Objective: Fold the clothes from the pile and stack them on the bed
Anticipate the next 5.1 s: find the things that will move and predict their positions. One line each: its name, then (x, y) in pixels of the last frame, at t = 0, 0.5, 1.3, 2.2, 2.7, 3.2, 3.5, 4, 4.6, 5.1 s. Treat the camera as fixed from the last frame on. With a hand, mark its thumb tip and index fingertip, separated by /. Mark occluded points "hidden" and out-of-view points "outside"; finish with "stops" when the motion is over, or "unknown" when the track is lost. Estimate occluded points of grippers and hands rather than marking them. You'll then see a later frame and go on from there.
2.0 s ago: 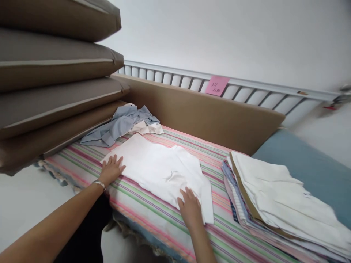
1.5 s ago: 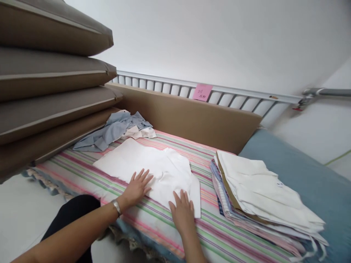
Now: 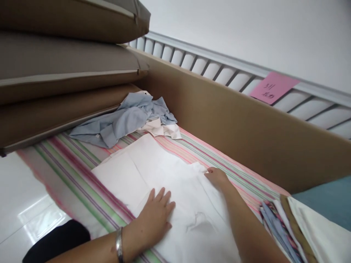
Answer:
white shirt: (170, 191) (164, 196) (167, 208) (165, 199) (167, 201) (173, 203) (194, 232) outside (217, 249) (214, 247)
left hand: (171, 225)/(177, 204) (170, 223)/(175, 202) (158, 188)/(159, 173) (144, 157)/(143, 147) (135, 151)/(128, 148) (132, 144)/(131, 145) (169, 147)/(166, 146) (286, 262)/(272, 252) (181, 262)/(188, 236) (177, 219)/(173, 207)
right hand: (208, 174)/(206, 173) (213, 212)/(208, 211) (207, 234)/(205, 238) (189, 221)/(192, 204) (189, 219)/(192, 205) (153, 198)/(159, 185) (187, 236)/(184, 212) outside/(252, 244) outside/(250, 242) outside/(230, 247)

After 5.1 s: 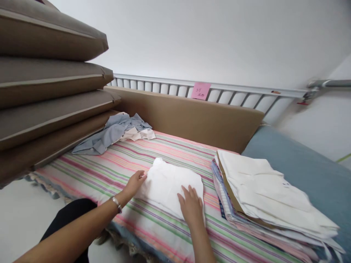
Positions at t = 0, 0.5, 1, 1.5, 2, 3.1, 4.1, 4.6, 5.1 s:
white shirt: (171, 187) (175, 190) (182, 173) (158, 196) (158, 195) (156, 196) (157, 194) stops
left hand: (146, 177)/(146, 174) (162, 172)/(159, 172) (149, 160)/(150, 157) (122, 184)/(124, 180) (127, 203)/(128, 190) (119, 209)/(128, 194) (120, 212)/(131, 198) (149, 198)/(152, 183) (147, 199)/(151, 184)
right hand: (181, 194)/(183, 186) (199, 190)/(201, 188) (203, 184)/(203, 179) (194, 210)/(192, 207) unknown

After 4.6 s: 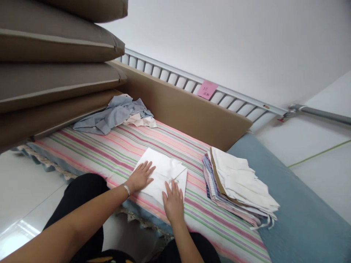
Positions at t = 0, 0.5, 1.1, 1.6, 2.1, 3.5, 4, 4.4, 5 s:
white shirt: (162, 174) (162, 175) (161, 176) (162, 178) (160, 176) (240, 176) (242, 176) stops
right hand: (164, 190)/(166, 180) (170, 190)/(168, 182) (165, 173)/(165, 168) (181, 176)/(178, 179) (179, 172)/(179, 172) (255, 187)/(259, 189) (260, 193)/(263, 195) (250, 188)/(252, 190) (245, 184)/(245, 182)

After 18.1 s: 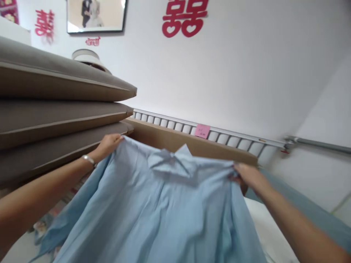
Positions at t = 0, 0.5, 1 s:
light blue collared shirt: (162, 208) (183, 150) (160, 200)
left hand: (124, 135)/(119, 143) (126, 110)/(126, 114) (113, 185)/(112, 187)

